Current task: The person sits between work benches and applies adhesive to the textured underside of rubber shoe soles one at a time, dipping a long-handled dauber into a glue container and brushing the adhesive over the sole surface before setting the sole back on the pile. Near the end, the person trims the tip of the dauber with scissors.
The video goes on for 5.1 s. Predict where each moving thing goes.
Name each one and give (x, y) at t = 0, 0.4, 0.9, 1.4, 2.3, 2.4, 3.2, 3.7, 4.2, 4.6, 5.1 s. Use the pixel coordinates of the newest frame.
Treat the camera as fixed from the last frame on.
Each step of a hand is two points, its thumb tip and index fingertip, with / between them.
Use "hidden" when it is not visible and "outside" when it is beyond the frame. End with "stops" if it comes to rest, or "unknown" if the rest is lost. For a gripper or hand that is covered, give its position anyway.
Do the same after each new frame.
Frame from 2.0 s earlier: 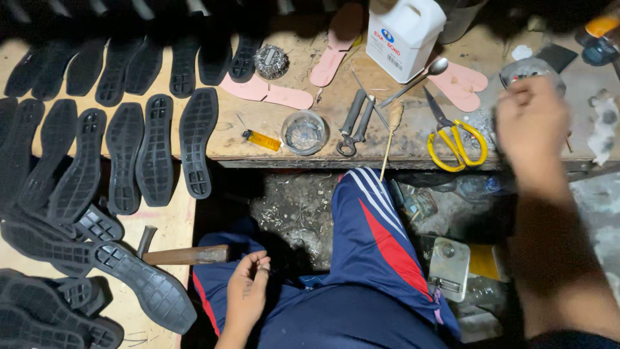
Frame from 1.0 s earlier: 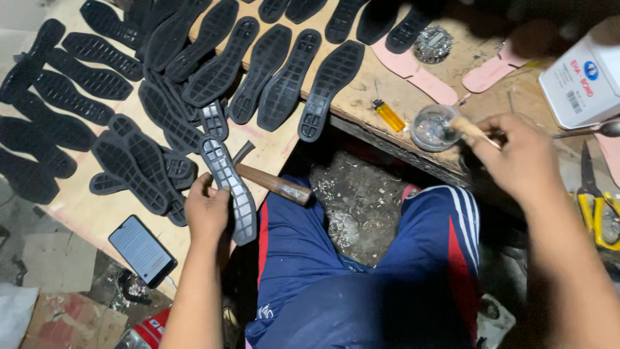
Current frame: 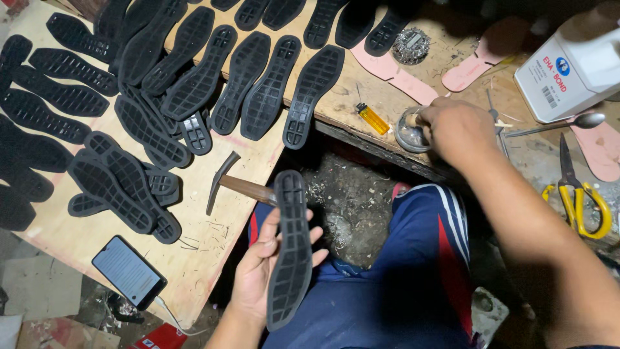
long-handled wooden glue dauber: (418, 119) (418, 114) (403, 173) (363, 206) (361, 187) (340, 209) (353, 207) (336, 257) (343, 240) (334, 251) (426, 138)
black rubber shoe sole: (292, 248) (286, 247) (301, 244) (309, 249) (308, 260) (305, 262) (313, 228) (315, 217) (325, 203) (328, 189) (306, 191)
left hand: (274, 246)/(287, 209) (269, 220)/(296, 205) (280, 239)/(315, 187) (292, 246)/(324, 192) (296, 253)/(338, 203) (296, 253)/(336, 202) (279, 233)/(332, 181) (283, 208)/(324, 173) (291, 215)/(323, 160) (294, 197)/(322, 145) (274, 201)/(299, 148)
right hand: (430, 128)/(422, 120) (430, 125)/(425, 115) (410, 184)/(402, 163) (372, 222)/(368, 202) (368, 206)/(366, 185) (355, 226)/(349, 205) (360, 228)/(357, 216) (360, 267)/(345, 256) (362, 251)/(349, 240) (353, 266)/(343, 257) (428, 142)/(428, 133)

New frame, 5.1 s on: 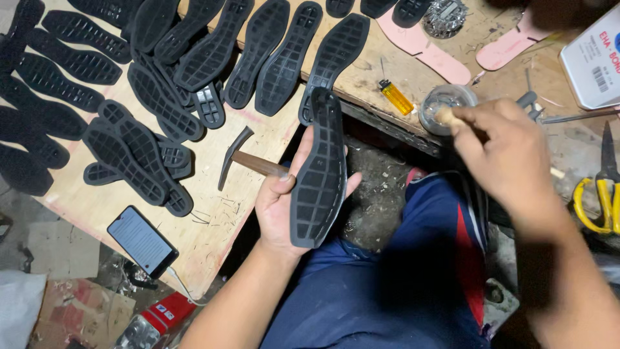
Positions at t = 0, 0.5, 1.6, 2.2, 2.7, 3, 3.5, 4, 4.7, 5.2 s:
long-handled wooden glue dauber: (453, 120) (439, 109) (349, 213) (362, 220) (374, 171) (384, 162) (384, 168) (373, 180) (407, 174) (390, 166)
black rubber shoe sole: (320, 172) (321, 190) (366, 161) (354, 157) (369, 181) (365, 187) (349, 209) (335, 225) (319, 225) (341, 212)
left hand: (287, 180)/(315, 126) (287, 188)/(325, 143) (344, 152)/(363, 119) (328, 147)/(351, 105) (333, 154)/(376, 131) (327, 165)/(374, 140) (322, 187)/(368, 166) (312, 211)/(363, 179) (291, 213)/(346, 180) (298, 206)/(356, 170)
right hand: (456, 125)/(456, 115) (446, 116)/(443, 104) (364, 227)/(359, 211) (383, 238)/(372, 222) (377, 198)/(373, 182) (388, 189)/(387, 174) (399, 184)/(394, 169) (390, 190)/(390, 175) (422, 195)/(422, 179) (378, 191)/(375, 175)

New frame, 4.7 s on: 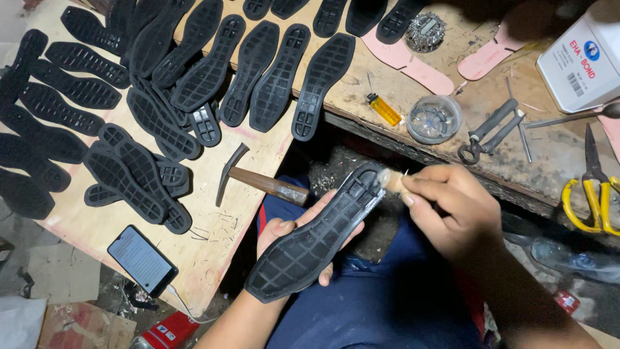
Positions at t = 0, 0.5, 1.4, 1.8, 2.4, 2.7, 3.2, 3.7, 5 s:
long-handled wooden glue dauber: (397, 181) (379, 175) (345, 187) (322, 238) (351, 216) (350, 208) (343, 233) (367, 194) (435, 203)
black rubber shoe sole: (315, 236) (336, 222) (346, 177) (335, 171) (316, 163) (325, 163) (322, 184) (324, 225) (230, 225)
left hand: (286, 225)/(340, 190) (293, 217)/(348, 180) (296, 156)/(351, 135) (281, 147)/(327, 125) (257, 145)/(303, 111) (262, 149)/(317, 115) (284, 180)/(320, 136) (284, 228)/(336, 172) (205, 232)/(232, 218)
right hand: (414, 202)/(412, 186) (369, 199)/(365, 184) (353, 208)/(347, 192) (344, 252)/(334, 242) (364, 238)/(356, 223) (360, 229)/(356, 214) (367, 238)/(356, 223) (379, 204)/(377, 188) (434, 180)/(418, 180)

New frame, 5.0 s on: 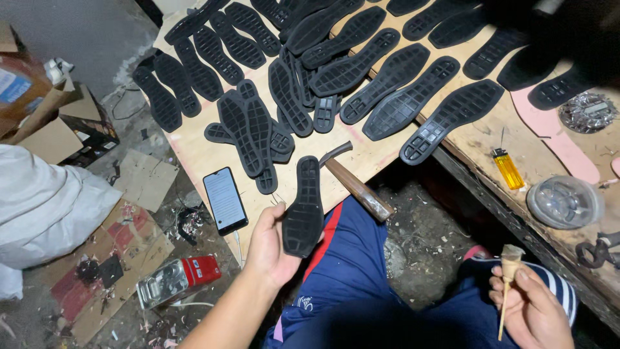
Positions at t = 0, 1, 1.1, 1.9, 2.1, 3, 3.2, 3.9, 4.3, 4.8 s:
long-handled wooden glue dauber: (507, 289) (486, 277) (491, 277) (506, 289) (502, 288) (505, 277) (502, 292) (593, 317) (618, 221) (573, 202)
black rubber shoe sole: (304, 207) (260, 203) (248, 202) (365, 148) (454, 93) (499, 89) stops
black rubber shoe sole: (240, 134) (240, 134) (240, 134) (240, 134) (240, 134) (240, 134) (240, 134) (234, 129) (247, 145) (335, 262)
left hand: (283, 203)/(309, 203) (247, 235)/(243, 197) (237, 232)/(230, 196) (346, 169)/(347, 132) (429, 106)/(437, 72) (330, 184)/(326, 164) (290, 165)/(270, 140) (256, 150)/(231, 135) (215, 161)/(190, 135) (319, 219)/(347, 219)
right hand: (518, 265)/(498, 256) (482, 265)/(472, 256) (490, 262)/(479, 259) (507, 288)/(498, 271) (503, 286)/(495, 271) (506, 286)/(498, 272) (507, 299)/(507, 284) (553, 295)/(563, 265) (586, 217)/(590, 203) (555, 204)/(553, 190)

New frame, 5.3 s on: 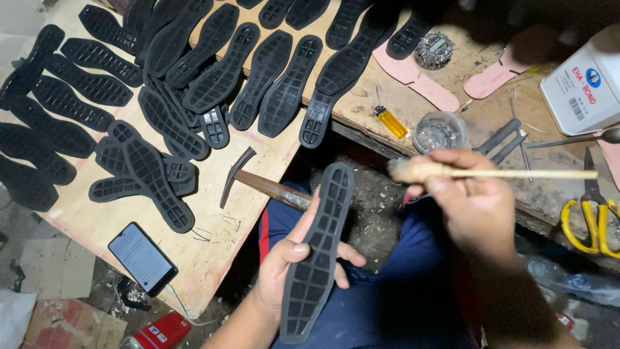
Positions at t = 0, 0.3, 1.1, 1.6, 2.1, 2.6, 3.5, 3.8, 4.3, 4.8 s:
long-handled wooden glue dauber: (480, 174) (439, 215) (453, 196) (463, 185) (458, 194) (500, 120) (452, 195) (449, 195) (427, 230) (457, 217)
black rubber shoe sole: (316, 257) (333, 266) (329, 267) (313, 267) (307, 265) (296, 246) (320, 232) (323, 245) (326, 241) (318, 242)
left hand: (302, 246)/(329, 187) (323, 261)/(344, 192) (315, 267)/(347, 199) (283, 251)/(343, 194) (282, 247)/(346, 193) (265, 226)/(320, 200) (286, 243)/(331, 183) (286, 255)/(338, 194) (290, 252)/(345, 190) (276, 250)/(337, 193)
right hand: (434, 179)/(435, 158) (387, 210)/(389, 191) (397, 192)/(403, 177) (409, 193)/(406, 180) (405, 196)/(402, 187) (460, 125)/(466, 115) (408, 206)/(409, 190) (400, 198)/(404, 183) (378, 226)/(381, 217) (431, 214)/(424, 202)

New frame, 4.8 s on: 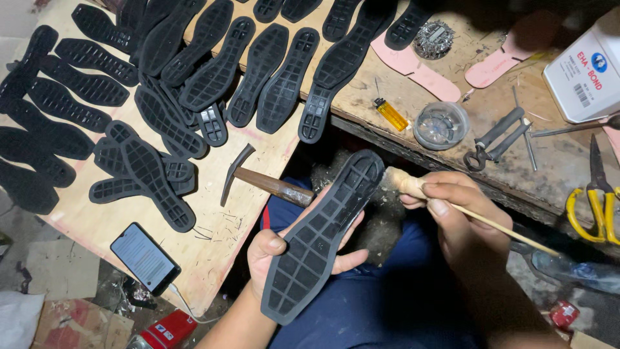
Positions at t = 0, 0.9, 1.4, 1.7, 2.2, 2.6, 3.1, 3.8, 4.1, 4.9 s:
long-handled wooden glue dauber: (460, 209) (419, 241) (463, 124) (489, 124) (445, 213) (441, 233) (434, 234) (413, 272) (404, 251) (389, 259)
black rubber shoe sole: (318, 239) (322, 234) (311, 238) (318, 225) (339, 205) (342, 195) (348, 176) (351, 178) (368, 188) (366, 195)
left hand: (277, 247)/(337, 188) (282, 234)/(340, 179) (277, 224)/(327, 190) (286, 216)/(333, 174) (307, 197)/(355, 153) (309, 188)/(358, 147) (309, 175)/(356, 122) (322, 161)/(362, 125) (344, 168)/(381, 138) (306, 168)/(373, 146)
right hand: (434, 207)/(426, 194) (395, 225)/(392, 212) (445, 125)/(445, 119) (462, 126)/(462, 116) (413, 211)/(409, 197) (411, 230)/(408, 218) (404, 234)/(404, 218) (384, 265)/(380, 253) (373, 245)/(371, 241) (369, 234)/(365, 233)

